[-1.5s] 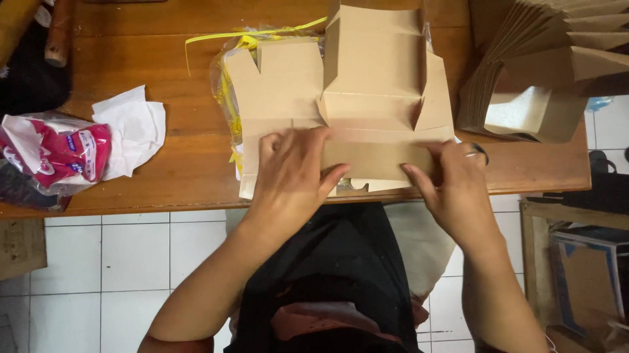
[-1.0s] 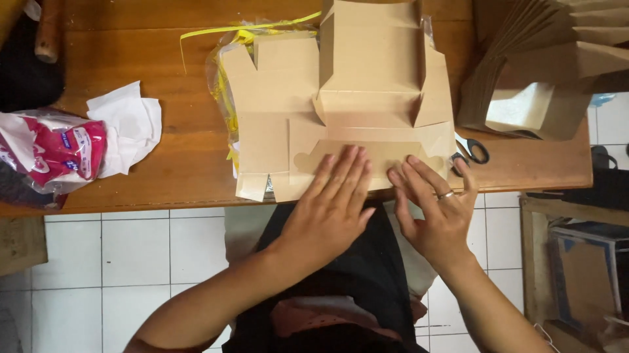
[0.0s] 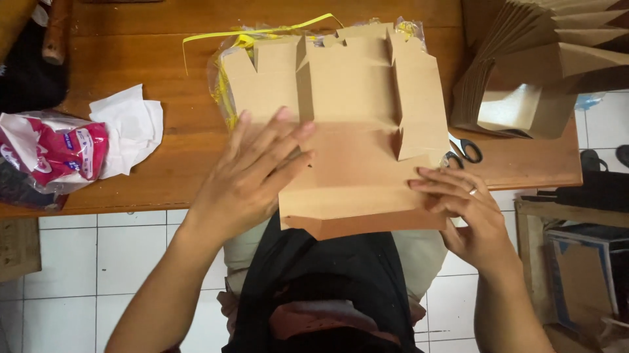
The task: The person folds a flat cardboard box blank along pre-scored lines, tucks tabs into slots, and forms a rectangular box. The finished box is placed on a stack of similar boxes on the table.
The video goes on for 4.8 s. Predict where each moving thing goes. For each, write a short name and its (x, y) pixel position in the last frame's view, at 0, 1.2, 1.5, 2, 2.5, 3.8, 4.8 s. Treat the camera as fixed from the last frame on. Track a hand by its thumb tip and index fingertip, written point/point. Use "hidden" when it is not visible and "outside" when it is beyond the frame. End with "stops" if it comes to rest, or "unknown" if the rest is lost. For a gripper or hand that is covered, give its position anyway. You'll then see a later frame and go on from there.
brown cardboard box blank: (359, 137) (358, 123) (364, 107) (360, 93) (346, 93) (358, 104) (364, 107)
left hand: (270, 163)/(312, 152) (285, 170)/(318, 162) (318, 162)/(300, 159) (320, 137)/(276, 126) (362, 168)/(350, 126) (297, 150)/(263, 107) (310, 145)/(312, 106)
right hand: (435, 204)/(435, 217) (430, 175)/(399, 162) (404, 161)/(418, 165) (393, 144)/(412, 134) (379, 131)/(443, 78) (422, 172)/(447, 169) (396, 161)/(389, 167)

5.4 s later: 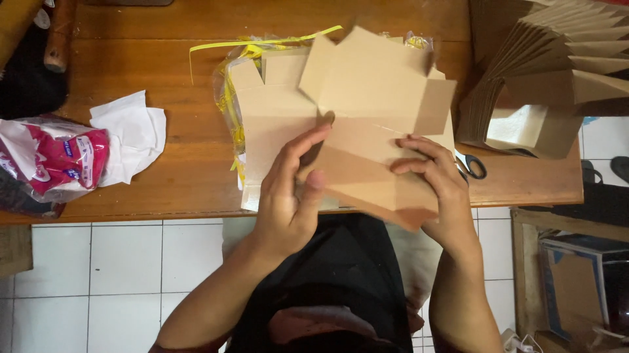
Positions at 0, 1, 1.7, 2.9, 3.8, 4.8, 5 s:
brown cardboard box blank: (374, 126) (377, 137) (386, 102) (384, 100) (381, 97) (384, 94) (381, 104)
left hand: (320, 173)/(325, 131) (332, 196)/(321, 179) (344, 141)/(300, 115) (338, 165)/(341, 148) (351, 154)/(342, 149) (352, 148)/(316, 94) (322, 138)/(283, 88)
right hand: (390, 184)/(394, 170) (430, 176)/(413, 174) (423, 146)/(450, 139) (398, 167)/(413, 143) (391, 148)/(392, 138) (392, 150)/(393, 136) (419, 135)/(477, 99)

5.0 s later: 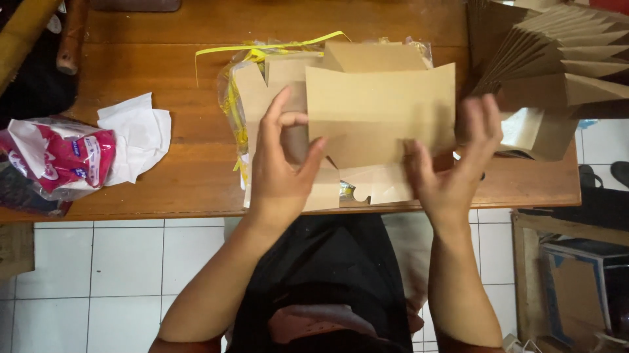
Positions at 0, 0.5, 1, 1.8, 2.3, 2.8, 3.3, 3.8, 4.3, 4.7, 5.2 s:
brown cardboard box blank: (378, 106) (361, 145) (367, 149) (351, 164) (351, 182) (347, 190) (347, 192) (348, 189) (361, 202) (363, 196) (424, 170)
left hand: (322, 139)/(283, 90) (277, 149)/(298, 151) (307, 117)/(307, 75) (299, 90)/(294, 80) (283, 105)/(298, 85) (323, 142)/(304, 118) (338, 158)/(339, 116) (312, 153)/(274, 98) (339, 158)/(318, 119) (322, 137)/(325, 123) (434, 234)/(439, 250)
right hand: (416, 136)/(471, 101) (446, 161)/(426, 177) (411, 95)/(444, 39) (397, 84)/(396, 57) (392, 102)/(385, 80) (396, 119)/(386, 121) (363, 134)/(368, 97) (382, 146)/(428, 105) (414, 136)/(437, 105) (401, 152)/(435, 102) (499, 162)/(517, 183)

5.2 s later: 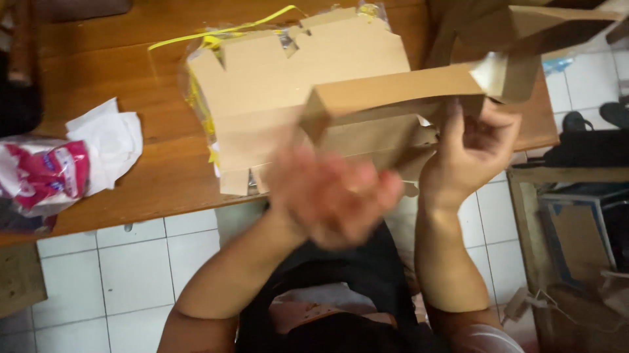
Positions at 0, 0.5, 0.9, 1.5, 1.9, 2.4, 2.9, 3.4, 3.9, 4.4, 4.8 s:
brown cardboard box blank: (388, 127) (382, 142) (376, 126) (371, 106) (361, 93) (361, 103) (364, 108) (371, 108) (385, 115) (390, 119) (385, 125)
left hand: (396, 183)/(389, 190) (467, 162)/(423, 160) (482, 145)/(466, 135) (606, 121)/(543, 107) (493, 96)/(492, 76) (412, 106)/(418, 99) (424, 116)/(432, 107) (435, 123)/(442, 116) (454, 134)/(457, 129) (459, 143)/(462, 135) (462, 146)/(458, 136)
right hand: (457, 105)/(476, 123) (470, 152)/(479, 154) (493, 136)/(511, 139) (510, 111)/(513, 84) (486, 94)/(495, 76) (450, 103)/(456, 98) (431, 115)/(442, 108) (440, 124)/(451, 121) (458, 132)/(467, 127) (459, 141)/(467, 138) (460, 143)/(467, 136)

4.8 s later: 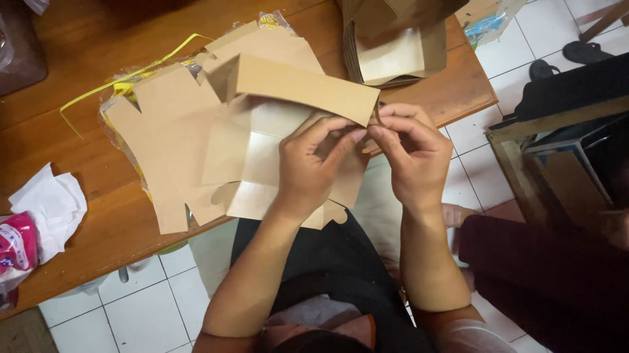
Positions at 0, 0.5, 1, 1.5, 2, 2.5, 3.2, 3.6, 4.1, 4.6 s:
brown cardboard box blank: (290, 129) (278, 138) (270, 159) (257, 122) (250, 110) (227, 112) (270, 142) (227, 137) (225, 124) (265, 119)
left hand: (363, 133)/(359, 123) (357, 139)/(356, 126) (343, 143)/(337, 121) (319, 127)/(300, 94) (319, 133)/(301, 105) (295, 131)/(290, 136) (190, 136)/(178, 119) (148, 147)/(152, 139) (170, 146)/(162, 138) (200, 135)/(203, 124)
right hand: (369, 129)/(373, 121) (361, 131)/(367, 125) (346, 133)/(350, 128) (317, 118)/(314, 99) (311, 121)/(312, 122) (290, 126)/(307, 126) (349, 73)/(356, 82) (272, 60)/(300, 60) (208, 120)/(217, 132) (259, 125)/(274, 121)

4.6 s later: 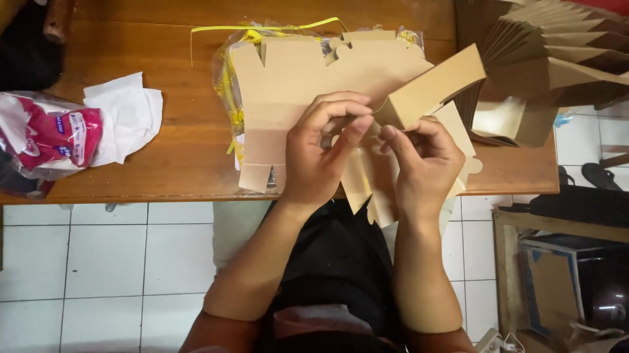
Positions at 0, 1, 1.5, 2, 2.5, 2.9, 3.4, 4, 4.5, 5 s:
brown cardboard box blank: (413, 127) (423, 136) (422, 137) (423, 137) (423, 131) (417, 133) (413, 132) (378, 140) (375, 149) (390, 121)
left hand: (366, 119)/(367, 109) (379, 130)/(387, 117) (385, 136)/(388, 124) (384, 134)/(386, 122) (387, 136)/(386, 131) (386, 139)/(384, 131) (388, 142)/(391, 114) (289, 118)/(282, 72) (322, 99)/(299, 56) (336, 114)/(337, 71)
right hand: (386, 127)/(401, 130) (392, 134)/(399, 131) (395, 139)/(402, 136) (392, 144)/(405, 144) (405, 138)/(409, 130) (394, 138)/(396, 132) (388, 140)/(394, 140) (461, 144)/(466, 133) (415, 135)/(434, 104) (436, 127)/(446, 123)

